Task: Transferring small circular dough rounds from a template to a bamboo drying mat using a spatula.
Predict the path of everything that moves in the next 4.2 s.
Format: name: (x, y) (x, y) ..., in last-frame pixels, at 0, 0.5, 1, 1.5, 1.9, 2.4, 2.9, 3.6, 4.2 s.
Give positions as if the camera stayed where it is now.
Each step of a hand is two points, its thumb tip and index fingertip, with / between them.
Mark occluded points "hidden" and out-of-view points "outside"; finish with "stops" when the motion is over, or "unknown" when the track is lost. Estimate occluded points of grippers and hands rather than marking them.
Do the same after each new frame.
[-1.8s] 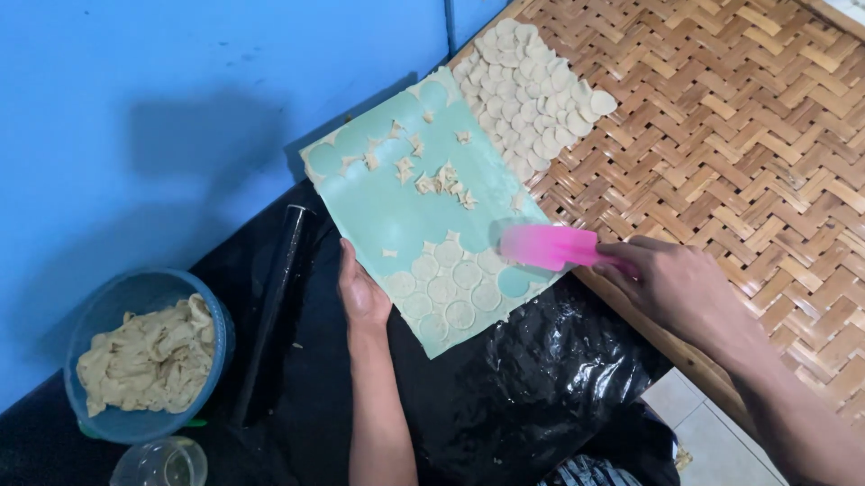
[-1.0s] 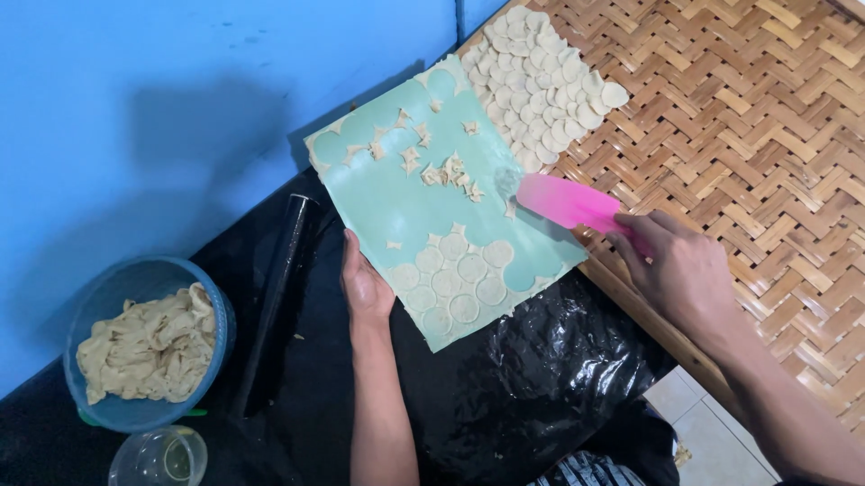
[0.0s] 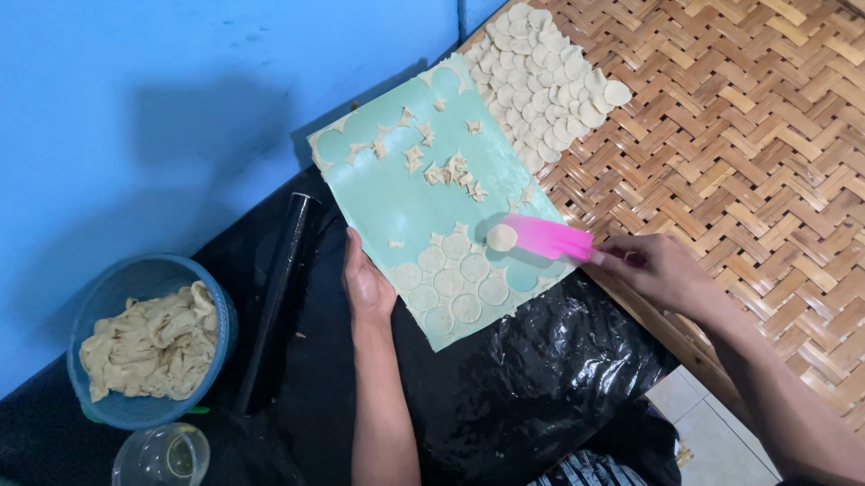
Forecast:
pink spatula: (565, 242) (662, 120) (667, 88) (599, 164) (525, 228) (539, 205) (529, 225) (506, 226) (565, 222)
small dough round: (501, 238) (606, 92) (605, 78) stops
small dough round: (457, 246) (457, 246) (457, 246) (457, 246) (457, 246) (457, 246) (457, 246) (454, 247) (511, 218)
right hand: (598, 260)/(597, 252) (678, 148)/(694, 151) (681, 116)/(698, 113) (627, 193)/(637, 182) (558, 249)/(565, 236) (564, 231)/(575, 223) (556, 244)/(566, 234) (536, 230)/(539, 219) (607, 243)/(601, 242)

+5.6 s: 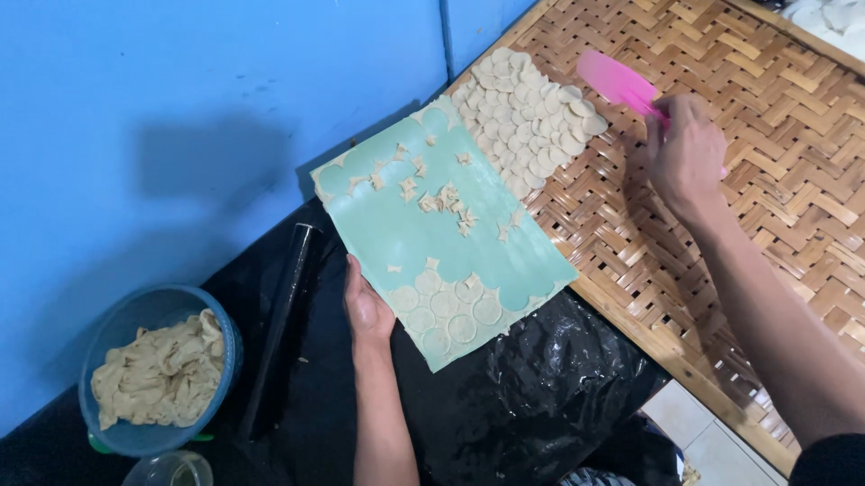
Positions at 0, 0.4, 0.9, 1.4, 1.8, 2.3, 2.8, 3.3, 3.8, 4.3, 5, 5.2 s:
pink spatula: (630, 89) (506, 250) (490, 242) (481, 265) (476, 253) (472, 260) (477, 266) (550, 179) (610, 97) (620, 81) (477, 274) (459, 273)
small dough round: (427, 282) (427, 282) (427, 282) (427, 282) (427, 282) (427, 282) (425, 291) (495, 168) (556, 83) (558, 91) stops
right hand: (647, 121)/(659, 118) (548, 264)/(541, 250) (531, 268)/(522, 248) (519, 285)/(512, 270) (517, 258)/(503, 245) (506, 264)/(504, 253) (509, 264)/(508, 257) (582, 209)/(574, 202) (631, 115)/(639, 110) (642, 104)/(646, 96) (515, 287)/(513, 274) (502, 284)/(494, 271)

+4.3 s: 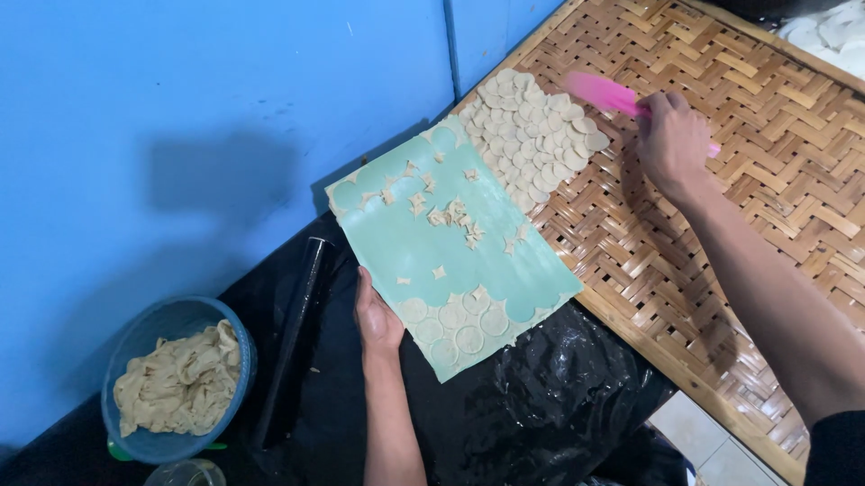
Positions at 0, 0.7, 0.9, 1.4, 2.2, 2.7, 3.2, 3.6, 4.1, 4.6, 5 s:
pink spatula: (615, 97) (479, 284) (462, 283) (456, 293) (607, 112) (601, 95) (613, 76) (589, 191) (649, 226) (546, 283) (535, 291)
mint green template sheet: (453, 246) (438, 244) (439, 245) (438, 243) (450, 250) (452, 250) (453, 248) (467, 257) (412, 257) (375, 263) (375, 264)
small dough round: (415, 309) (415, 309) (415, 309) (411, 309) (551, 99) (544, 103) stops
small dough round: (430, 331) (430, 331) (430, 331) (430, 331) (425, 335) (428, 333) (429, 335) (459, 349) (496, 280) (484, 271) (482, 274)
small dough round: (443, 352) (443, 352) (443, 352) (443, 352) (439, 357) (442, 353) (443, 357) (479, 370) (523, 276) (501, 264) hidden
small dough round: (453, 316) (453, 316) (453, 316) (453, 316) (450, 320) (452, 318) (453, 318) (481, 328) (488, 258) (463, 255) (463, 257)
left hand: (361, 268)/(379, 247) (347, 274)/(374, 253) (349, 273)/(377, 252) (347, 272)/(375, 251) (353, 274)/(377, 254) (353, 273)/(380, 253) (357, 271)/(378, 249) (392, 273)/(408, 262) (423, 317)/(443, 303) (421, 323)/(435, 306) (420, 323)/(434, 307)
right hand: (637, 119)/(641, 111) (517, 296)/(514, 284) (504, 293)/(496, 281) (492, 300)/(487, 290) (622, 135)/(636, 129) (620, 112)/(628, 107) (634, 106)/(644, 100) (622, 223)/(626, 207) (668, 275)/(666, 259) (572, 323)/(575, 302) (560, 326)/(565, 308)

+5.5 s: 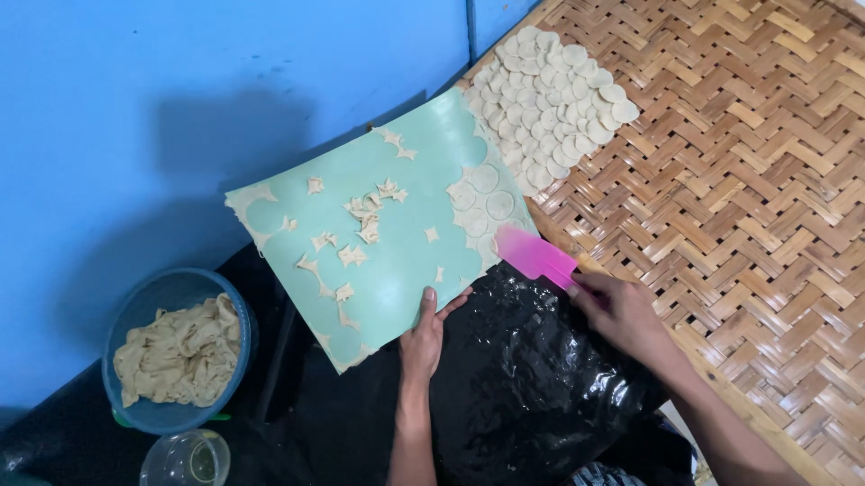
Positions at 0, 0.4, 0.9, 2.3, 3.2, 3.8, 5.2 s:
pink spatula: (547, 262) (547, 262) (634, 171) (628, 41) (582, 245) (567, 251) (610, 42)
mint green template sheet: (387, 225) (386, 226) (391, 225) (395, 230) (396, 230) (392, 228) (403, 231)
small dough round: (496, 239) (494, 237) (585, 137) hidden hidden hidden hidden
small dough round: hidden hidden (522, 225) (520, 228) (525, 232) (523, 228) (565, 25)
right hand: (573, 292)/(575, 279) (577, 299)/(567, 289) (654, 209)/(652, 204) (644, 77)/(651, 62) (606, 285)/(613, 268) (588, 286)/(597, 273) (625, 65)/(638, 59)

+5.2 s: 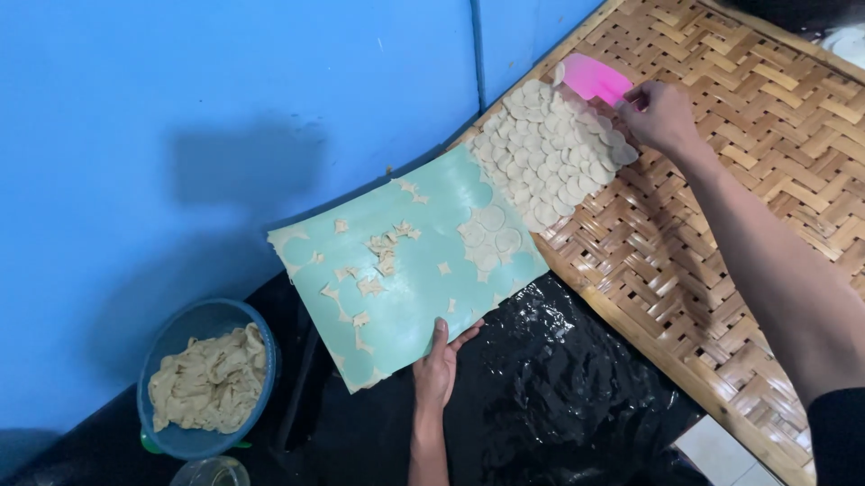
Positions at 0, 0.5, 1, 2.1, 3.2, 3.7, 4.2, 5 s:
pink spatula: (604, 84) (605, 79) (566, 174) (540, 265) (535, 275) (545, 278) (533, 277) (524, 276)
right hand: (620, 104)/(632, 98) (623, 100)/(636, 88) (597, 200)/(599, 189) (562, 295)/(569, 286) (559, 304)/(562, 296) (565, 305)/(577, 299) (553, 311)/(566, 302) (544, 309)/(548, 305)

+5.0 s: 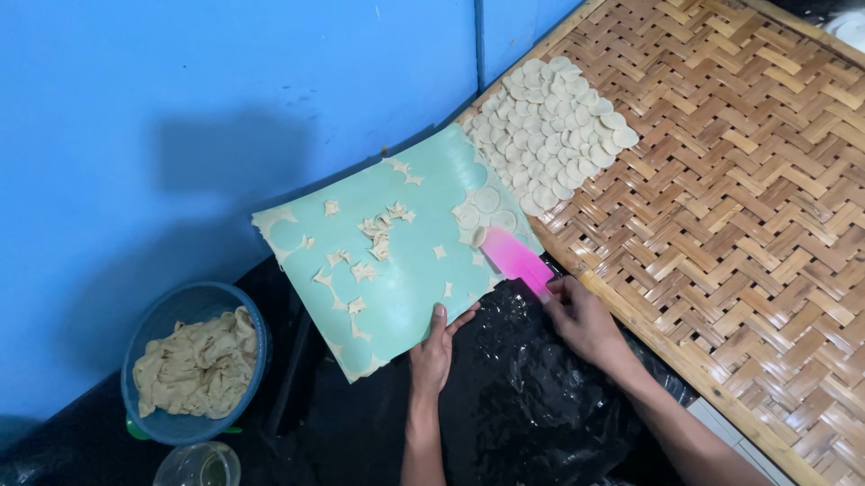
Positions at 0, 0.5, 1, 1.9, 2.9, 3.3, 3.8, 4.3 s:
pink spatula: (523, 266) (515, 269) (519, 266) (511, 270) (502, 305) (516, 314) (529, 333) (511, 312)
mint green template sheet: (397, 247) (392, 250) (393, 249) (394, 248) (425, 245) stops
small dough round: (480, 236) (475, 235) (474, 235) (482, 234) (451, 297) (465, 309) (477, 336) (461, 310)
left hand: (440, 304)/(451, 287) (439, 305)/(450, 289) (438, 304)/(451, 288) (441, 305)/(449, 288) (413, 306)/(427, 281) (437, 306)/(439, 292) stops
right hand: (543, 298)/(547, 295) (528, 300)/(530, 302) (537, 303)/(540, 301) (529, 300)/(527, 304) (531, 321)/(536, 326) (544, 333)/(554, 331) (561, 347)/(571, 348) (546, 332)/(549, 335)

